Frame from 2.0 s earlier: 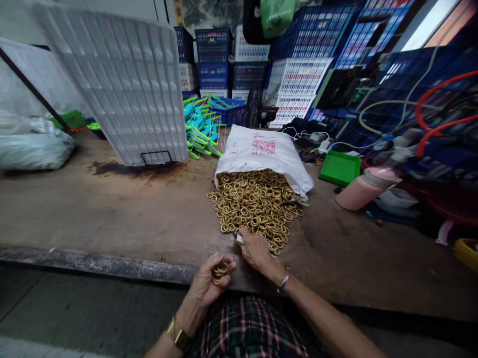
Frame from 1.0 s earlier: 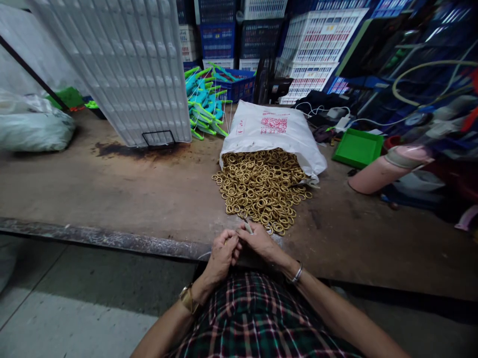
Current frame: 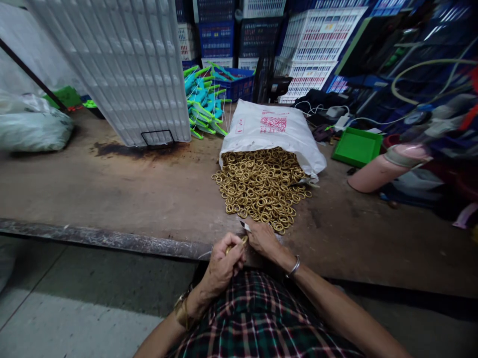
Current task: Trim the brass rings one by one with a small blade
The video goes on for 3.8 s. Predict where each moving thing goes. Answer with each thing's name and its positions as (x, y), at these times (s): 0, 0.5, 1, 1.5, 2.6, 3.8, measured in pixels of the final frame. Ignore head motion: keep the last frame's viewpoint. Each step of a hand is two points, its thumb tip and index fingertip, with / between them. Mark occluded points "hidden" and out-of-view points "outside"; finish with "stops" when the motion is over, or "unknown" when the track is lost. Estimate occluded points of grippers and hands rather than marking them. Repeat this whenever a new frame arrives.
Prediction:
small white-handled blade: (246, 227) (242, 217) (247, 218) (255, 223) (252, 231) (245, 229)
handful of brass rings: hidden (225, 253) (224, 251) (226, 240) hidden hidden
brass ring: hidden hidden hidden (245, 232) (239, 235) (239, 240)
left hand: (242, 240)/(240, 248) (232, 235)/(232, 239) (229, 233)/(230, 238) (240, 234)/(240, 227) (239, 234)/(238, 240) (240, 240)/(239, 249)
right hand: (250, 232)/(244, 228) (244, 218)/(245, 215) (249, 222)/(248, 220) (246, 230)/(248, 230) (245, 231)/(247, 240) (249, 234)/(243, 230)

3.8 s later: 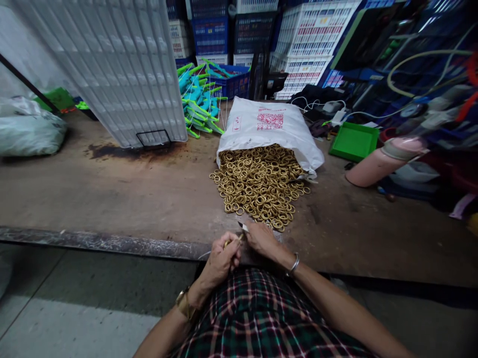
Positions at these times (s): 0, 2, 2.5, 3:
small white-handled blade: (244, 228) (268, 232) (269, 229) (278, 229)
right hand: (248, 233)/(243, 228) (261, 226)/(257, 229) (261, 226)/(257, 228) (272, 225)/(266, 224)

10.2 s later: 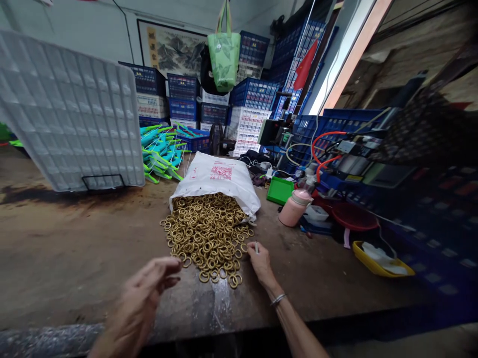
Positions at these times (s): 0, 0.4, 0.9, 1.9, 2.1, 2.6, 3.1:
small white-handled blade: (257, 248) (231, 256) (213, 276) (209, 282) (213, 283) (202, 297) (201, 299)
brass ring: (244, 248) (218, 258) (197, 289) (197, 293) (198, 288) (196, 292) (194, 292)
right hand: (249, 247)/(247, 248) (219, 257)/(217, 257) (200, 284)/(199, 283) (200, 281)/(198, 294) (206, 285)/(203, 292) (209, 304)/(200, 304) (207, 306)/(198, 304)

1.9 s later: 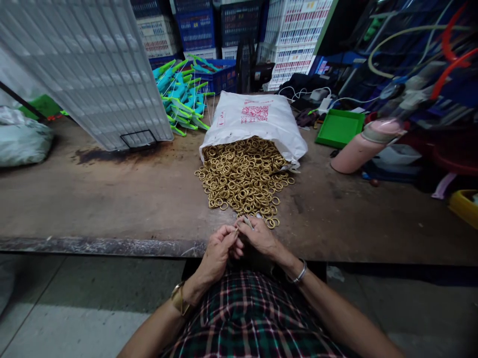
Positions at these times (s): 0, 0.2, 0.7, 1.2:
small white-handled blade: (247, 223) (250, 224) (241, 233) (240, 234)
right hand: (238, 221)/(237, 231) (244, 225)/(241, 230) (247, 238)/(239, 238) (246, 240)/(238, 237)

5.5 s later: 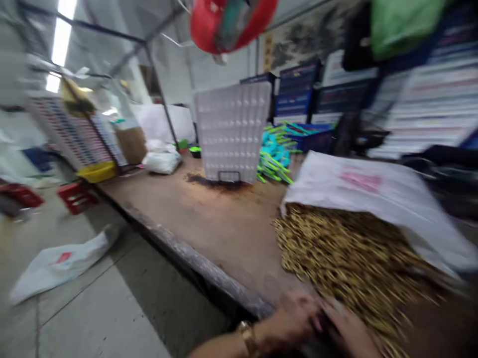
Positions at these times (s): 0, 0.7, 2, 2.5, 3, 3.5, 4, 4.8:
small white-handled blade: hidden (326, 313) (300, 277) (301, 277) (316, 294) (319, 296) (322, 296) (304, 306)
handful of brass rings: hidden hidden (289, 315) (283, 304) hidden hidden hidden hidden
brass ring: hidden (314, 304) (297, 297) hidden hidden hidden hidden hidden
left hand: (325, 306)/(324, 321) (312, 299)/(309, 312) (300, 294)/(298, 300) (289, 284)/(287, 292) (301, 286)/(298, 295) (307, 295)/(303, 309) (307, 295)/(306, 304) (303, 296)/(302, 306)
right hand: (322, 302)/(319, 313) (320, 313)/(316, 319) (308, 284)/(305, 278) (303, 282)/(307, 275) (306, 287)/(306, 294) (306, 289)/(312, 305) (311, 289)/(308, 298) (314, 319)/(301, 311)

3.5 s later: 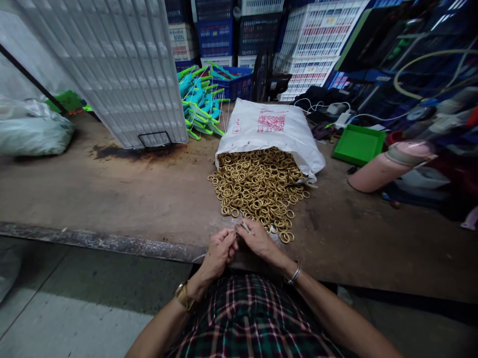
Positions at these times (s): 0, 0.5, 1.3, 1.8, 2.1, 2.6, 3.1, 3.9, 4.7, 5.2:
small white-handled blade: (246, 227) (248, 225) (238, 237) (238, 223) (232, 215) (233, 220) (240, 225) (239, 223) (238, 224) (231, 234)
brass ring: (236, 233) (238, 231) (234, 233) (234, 234) (223, 240) hidden hidden hidden hidden hidden
left hand: (237, 232)/(236, 242) (236, 232)/(237, 237) (234, 234)/(235, 240) (232, 236)/(234, 243) (223, 232)/(224, 239) (222, 229)/(221, 235) (227, 229)/(225, 232) (229, 233)/(230, 237) (227, 233)/(228, 239) (225, 230)/(225, 236)
right hand: (237, 226)/(242, 235) (241, 224)/(239, 231) (245, 242)/(236, 242) (243, 227)/(238, 220) (238, 217)/(237, 212) (240, 223)/(233, 216) (229, 224)/(229, 230) (229, 226)/(233, 236) (231, 226)/(230, 235) (236, 240)/(229, 239)

